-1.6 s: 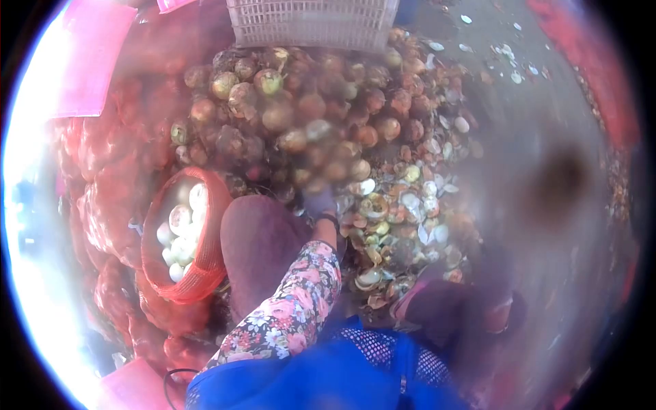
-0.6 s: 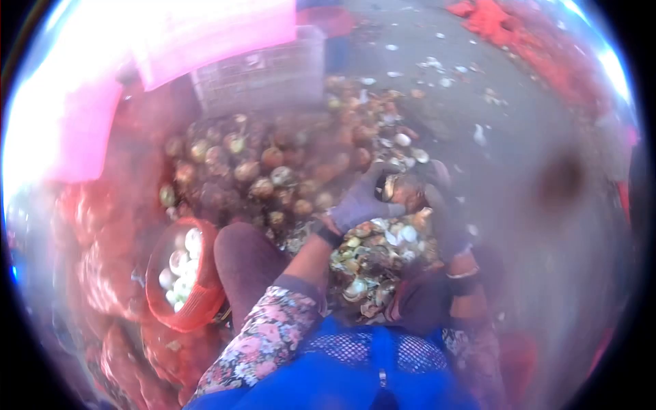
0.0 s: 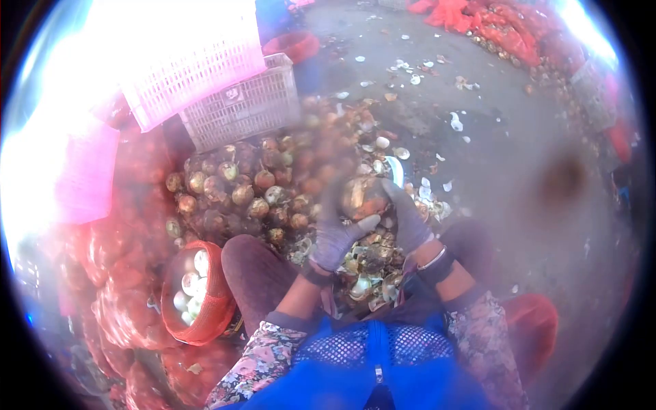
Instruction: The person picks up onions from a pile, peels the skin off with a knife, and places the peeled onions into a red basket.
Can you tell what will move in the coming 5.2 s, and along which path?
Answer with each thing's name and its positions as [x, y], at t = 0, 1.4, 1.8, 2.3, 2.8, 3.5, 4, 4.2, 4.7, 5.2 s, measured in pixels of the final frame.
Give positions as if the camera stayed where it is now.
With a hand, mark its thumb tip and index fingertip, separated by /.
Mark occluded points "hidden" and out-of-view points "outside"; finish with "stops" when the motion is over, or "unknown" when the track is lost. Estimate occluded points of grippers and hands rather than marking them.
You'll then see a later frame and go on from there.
onion: [364, 199] [331, 208] [337, 214] [345, 222] [328, 223] [353, 206] [336, 202] [337, 196] [331, 204] [342, 217]
small curved knife: [396, 174] [359, 215] hidden hidden hidden [398, 167] [367, 188] [368, 183] [361, 209] hidden
left hand: [379, 220]/[351, 174] [352, 218]/[328, 189] [351, 219]/[334, 193] [322, 209]/[355, 205] [311, 212]/[330, 213] [334, 217]/[348, 210] [321, 203]/[342, 185] [340, 210]/[330, 175] [349, 215]/[322, 186] [358, 233]/[341, 207]
right hand: [387, 179]/[371, 193] [362, 226]/[352, 200] [364, 227]/[353, 203] [354, 208]/[357, 196] [371, 226]/[360, 206] [379, 184]/[378, 172] [364, 200]/[353, 190] [362, 197]/[356, 183] [363, 219]/[356, 183] [366, 222]/[360, 196]

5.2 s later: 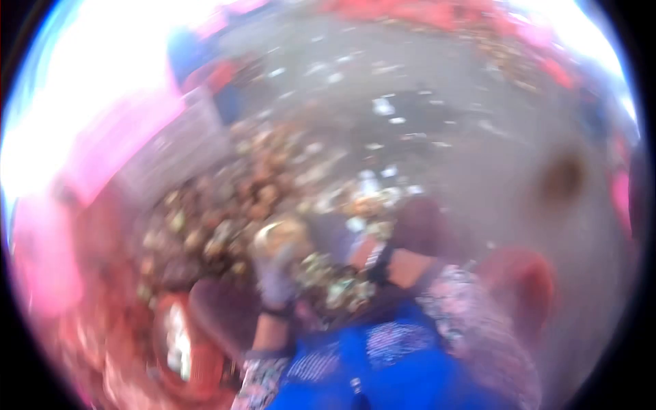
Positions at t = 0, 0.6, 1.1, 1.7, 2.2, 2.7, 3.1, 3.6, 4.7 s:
onion: [282, 239] [305, 244] [300, 252] [301, 227] [282, 222] [280, 220] [283, 225] [274, 222] [273, 221]
small curved knife: hidden hidden hidden [376, 150] [346, 178] [313, 208] [315, 208] [304, 227] [312, 202]
left hand: [301, 250]/[279, 228] [312, 239]/[304, 220] [313, 234]/[314, 221] [305, 240]/[294, 211] [298, 231]/[277, 210] [297, 230]/[272, 206] [295, 231]/[272, 210] [292, 229]/[267, 210] [291, 227]/[266, 208]
right hand: [311, 234]/[297, 211] [305, 236]/[302, 224] [307, 243]/[298, 217] [339, 173]/[342, 156] [310, 223]/[292, 196] [317, 221]/[292, 193] [303, 209]/[299, 200] [312, 225]/[290, 196] [311, 216]/[298, 190]

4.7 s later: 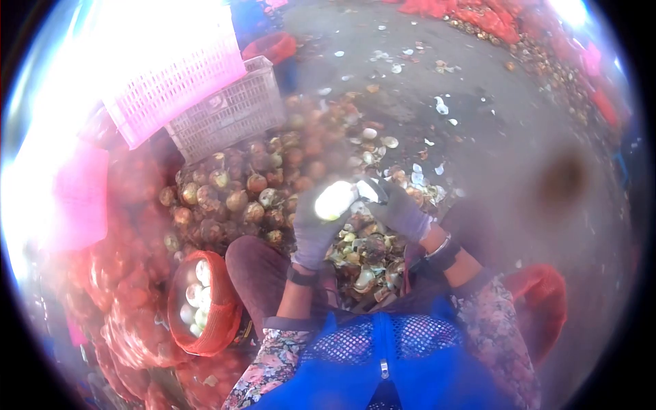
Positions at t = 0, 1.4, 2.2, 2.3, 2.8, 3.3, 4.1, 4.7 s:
onion: [335, 201] [344, 209] [312, 197] [343, 193] [534, 316] hidden hidden hidden
onion: hidden hidden hidden hidden hidden hidden [307, 202] [371, 165]
small curved knife: [375, 190] [375, 187] hidden hidden hidden hidden [366, 188] [392, 153]
left hand: [349, 210]/[328, 187] [360, 219]/[344, 194] [289, 211]/[307, 195] [315, 195]/[325, 184] [381, 159]/[368, 133] [276, 209]/[274, 214] [304, 204]/[310, 201] [382, 185]/[363, 144]
right hand: [372, 203]/[363, 175] [369, 201]/[362, 186] [375, 226]/[370, 215] [371, 224]/[367, 216] [378, 220]/[375, 216] [371, 208]/[364, 197] [372, 196]/[366, 171] [389, 160]/[380, 151]

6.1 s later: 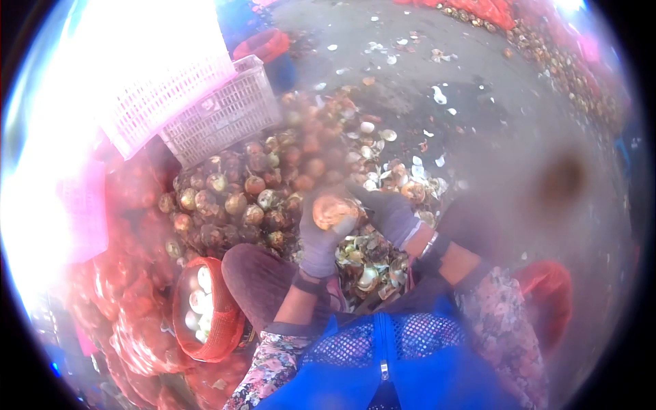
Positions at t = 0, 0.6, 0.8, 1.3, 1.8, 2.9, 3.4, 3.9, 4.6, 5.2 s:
onion: [335, 211] [335, 215] [332, 217] [336, 209] [318, 205] [342, 215] [329, 217] [342, 214] [338, 212] [332, 209]
small curved knife: [358, 203] [348, 189] [350, 199] [387, 164] [364, 178] hidden [374, 178] [425, 141] [400, 157] [378, 170]
left hand: [350, 213]/[332, 189] [319, 218]/[355, 191] [320, 221]/[348, 204] [330, 201]/[344, 187] [328, 199]/[323, 182] [363, 223]/[331, 196] [324, 235]/[335, 193] [349, 225]/[341, 194] [355, 219]/[330, 200] [353, 217]/[323, 191]
right hand: [369, 207]/[347, 179] [359, 217]/[347, 197] [355, 214]/[346, 190] [365, 183]/[364, 195] [361, 181]/[342, 195] [356, 215]/[354, 209] [365, 204]/[353, 192] [395, 160]/[386, 163] [361, 213]/[345, 186] [368, 197]/[364, 199]

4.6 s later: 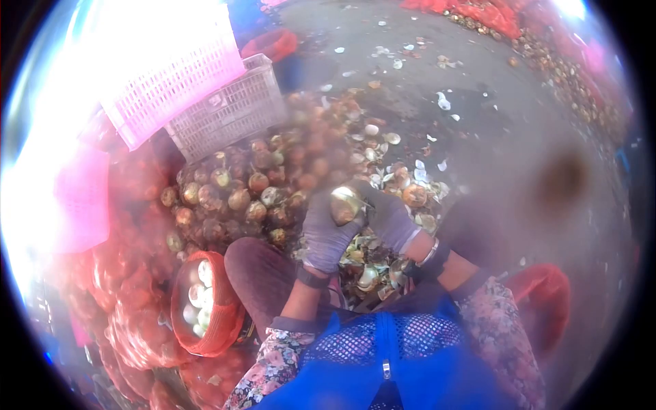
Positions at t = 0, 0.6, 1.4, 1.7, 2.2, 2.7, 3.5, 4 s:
onion: [346, 205] [340, 202] [348, 202] [354, 208] [357, 212] [350, 205] [523, 194] hidden
small curved knife: [407, 153] [386, 165] [379, 183] [369, 193] [380, 184] hidden hidden hidden
left hand: [363, 212]/[339, 192] [360, 210]/[332, 184] [363, 212]/[342, 192] [365, 221]/[346, 197] [369, 222]/[348, 199] [360, 217]/[345, 190] [447, 236]/[452, 201] [306, 163]/[306, 164]
right hand: [368, 207]/[353, 181] [376, 190]/[372, 193] [364, 189]/[365, 167] [362, 204]/[357, 186] [377, 197]/[368, 188] [385, 186]/[380, 173] [387, 211]/[383, 204] [390, 206]/[376, 199]

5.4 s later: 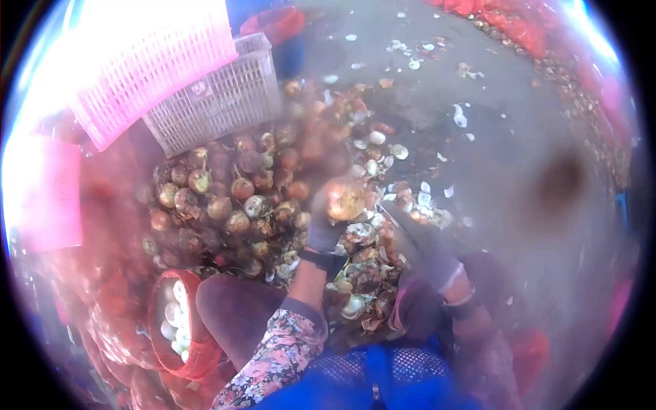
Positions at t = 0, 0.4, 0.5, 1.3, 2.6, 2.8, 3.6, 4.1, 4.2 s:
onion: [343, 199] [348, 252] [344, 263] [339, 276] [366, 301] [366, 306] [348, 277] [334, 281] [340, 286]
small curved knife: [391, 218] [393, 255] [391, 260] hidden [437, 230] [435, 233] [398, 250] [372, 271] [375, 268]
left hand: [328, 194]/[343, 177] [362, 280]/[347, 208] [364, 291]/[340, 215] [361, 287]/[334, 245] [335, 306]/[374, 264] [368, 322]/[377, 266] [363, 304]/[335, 240] [364, 301]/[323, 252] [372, 302]/[329, 258]
right hand: [400, 236]/[390, 206] [396, 270]/[391, 227] [395, 276]/[385, 234] [385, 268]/[366, 231] [402, 262]/[393, 269] [406, 255]/[395, 265] [389, 279]/[372, 252] [376, 279]/[362, 251] [367, 277]/[358, 252]

